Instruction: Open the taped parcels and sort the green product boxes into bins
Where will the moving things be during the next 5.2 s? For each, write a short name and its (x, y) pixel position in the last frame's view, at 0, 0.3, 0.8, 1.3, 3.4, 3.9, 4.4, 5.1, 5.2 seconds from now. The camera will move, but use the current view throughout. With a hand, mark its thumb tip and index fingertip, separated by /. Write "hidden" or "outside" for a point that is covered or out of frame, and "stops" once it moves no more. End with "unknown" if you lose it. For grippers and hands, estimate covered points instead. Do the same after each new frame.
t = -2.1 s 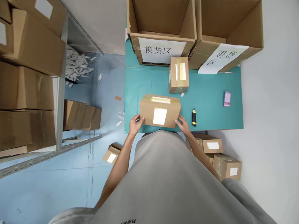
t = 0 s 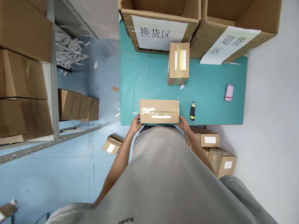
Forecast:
long taped cardboard parcel: (159, 111) (160, 109) (160, 107) (159, 106) (155, 105) (129, 99) (142, 100) (171, 104) (171, 103)
left hand: (144, 122)/(144, 115) (145, 121)/(146, 116) (144, 110)/(143, 112) (144, 120)/(144, 117) (135, 104)/(134, 105) unknown
right hand: (174, 121)/(175, 115) (172, 119)/(173, 115) (176, 109)/(174, 114) (173, 118)/(172, 118) (173, 106)/(173, 109) (109, 102)/(110, 99) (143, 100)/(146, 99) (188, 114)/(188, 115) (187, 114)/(187, 115)

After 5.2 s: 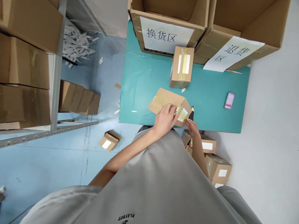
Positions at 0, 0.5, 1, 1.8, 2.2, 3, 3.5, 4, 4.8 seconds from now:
long taped cardboard parcel: (170, 106) (157, 100) (157, 105) (157, 105) (157, 105) (164, 105) (163, 109) (161, 110) (159, 107)
short taped cardboard parcel: (182, 67) (182, 67) (182, 67) (189, 77) (190, 63) stops
yellow and black utility knife: (192, 113) (192, 113) (192, 113) (192, 113) (192, 113) (192, 113) (191, 114) (192, 107) (152, 111)
left hand: (176, 114)/(177, 108) (136, 103)/(137, 98) (136, 95)/(136, 93) (175, 75)/(171, 73) (169, 65)/(166, 60) (142, 104)/(140, 100) (147, 109)/(146, 106) (149, 112)/(148, 107) (149, 113)/(150, 106)
right hand: (186, 118)/(186, 119) (172, 110)/(171, 108) (181, 104)/(180, 102) (185, 82)/(186, 84) (184, 67)/(184, 71) (181, 108)/(180, 107) (190, 109)/(194, 109) (189, 103)/(187, 103) (151, 111)/(152, 108)

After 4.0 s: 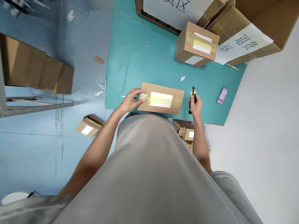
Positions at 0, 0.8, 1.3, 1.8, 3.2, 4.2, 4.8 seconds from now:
long taped cardboard parcel: (161, 99) (158, 96) (161, 97) (162, 98) (162, 96) (148, 97) (171, 98)
yellow and black utility knife: (192, 100) (148, 99) (149, 100) (174, 101) (167, 100) (191, 107) (194, 100)
left hand: (146, 100)/(145, 94) (146, 101)/(147, 93) (146, 100)/(146, 92) (145, 99)/(145, 92) (145, 99)/(146, 90) (126, 90)/(125, 83) (151, 99)/(150, 95)
right hand: (190, 95)/(187, 94) (149, 100)/(149, 95) (151, 98)/(149, 95) (169, 101)/(166, 102) (159, 104)/(160, 102) (183, 103)/(182, 103) (185, 96)/(191, 101)

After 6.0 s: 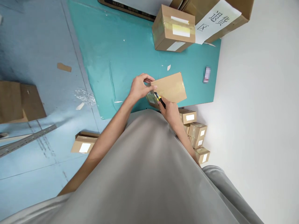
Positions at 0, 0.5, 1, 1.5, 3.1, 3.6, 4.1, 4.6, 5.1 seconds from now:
long taped cardboard parcel: (167, 90) (168, 91) (169, 92) (168, 90) (170, 90) (143, 96) (158, 91) stops
yellow and black utility knife: (160, 100) (159, 103) (161, 109) (186, 96) (184, 97) (171, 94) (179, 90) (159, 94) (148, 96)
left hand: (155, 88)/(154, 82) (156, 89)/(153, 83) (156, 88)/(152, 84) (160, 81)/(153, 76) (176, 92)/(176, 84) (121, 91)/(108, 88) (135, 87)/(136, 89) (147, 98)/(142, 88) (146, 100)/(142, 89)
right hand: (159, 102)/(158, 96) (160, 106)/(160, 104) (165, 114)/(162, 112) (187, 95)/(183, 95) (187, 103)/(184, 102) (167, 88)/(166, 93) (177, 90)/(177, 95) (158, 94)/(155, 92) (149, 97)/(148, 94)

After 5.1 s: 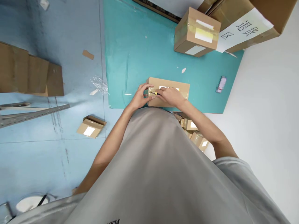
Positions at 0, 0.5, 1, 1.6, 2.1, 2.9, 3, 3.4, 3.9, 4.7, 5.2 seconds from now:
long taped cardboard parcel: (168, 93) (168, 93) (170, 94) (158, 94) (176, 94) (178, 93) (178, 93) (178, 97) (180, 97) (176, 94) (175, 93)
yellow and black utility knife: (157, 94) (181, 95) (204, 99) (187, 103) (201, 96) (168, 102) (168, 101) (167, 108) (170, 115) (200, 103) (198, 101)
left hand: (155, 98)/(153, 87) (155, 95)/(151, 86) (158, 95)/(152, 86) (139, 93)/(130, 83) (158, 91)/(156, 80) (166, 89)/(167, 84) (166, 89)/(167, 84) (167, 92)/(168, 87) (169, 90)/(167, 86) (171, 76)/(165, 70) (174, 78)/(165, 76)
right hand: (157, 95)/(157, 92) (173, 95)/(170, 98) (195, 99)/(193, 99) (179, 96)/(180, 101) (190, 93)/(192, 96) (167, 104)/(167, 97) (167, 104)/(168, 98) (167, 110)/(169, 105) (170, 120)/(171, 115) (194, 103)/(188, 103) (193, 102)/(189, 100)

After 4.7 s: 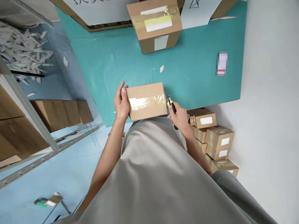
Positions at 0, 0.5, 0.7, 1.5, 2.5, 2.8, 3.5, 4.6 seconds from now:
long taped cardboard parcel: (147, 101) (145, 101) (145, 102) (147, 104) (139, 103) (133, 103) (136, 98) (136, 105)
yellow and black utility knife: (172, 106) (168, 103) (167, 104) (165, 109) (183, 93) (181, 98) stops
left hand: (124, 89)/(125, 81) (129, 89)/(129, 87) (128, 90)/(129, 87) (129, 90)/(130, 89) (109, 92)/(115, 104) (97, 95)/(103, 108) (114, 97)/(118, 101) (129, 125)/(120, 107)
right hand: (169, 105)/(166, 106) (167, 106)/(165, 103) (166, 106)/(166, 103) (166, 110)/(167, 111) (180, 95)/(185, 91) (159, 91)/(157, 93) (158, 97)/(160, 92) (143, 101)/(158, 83)

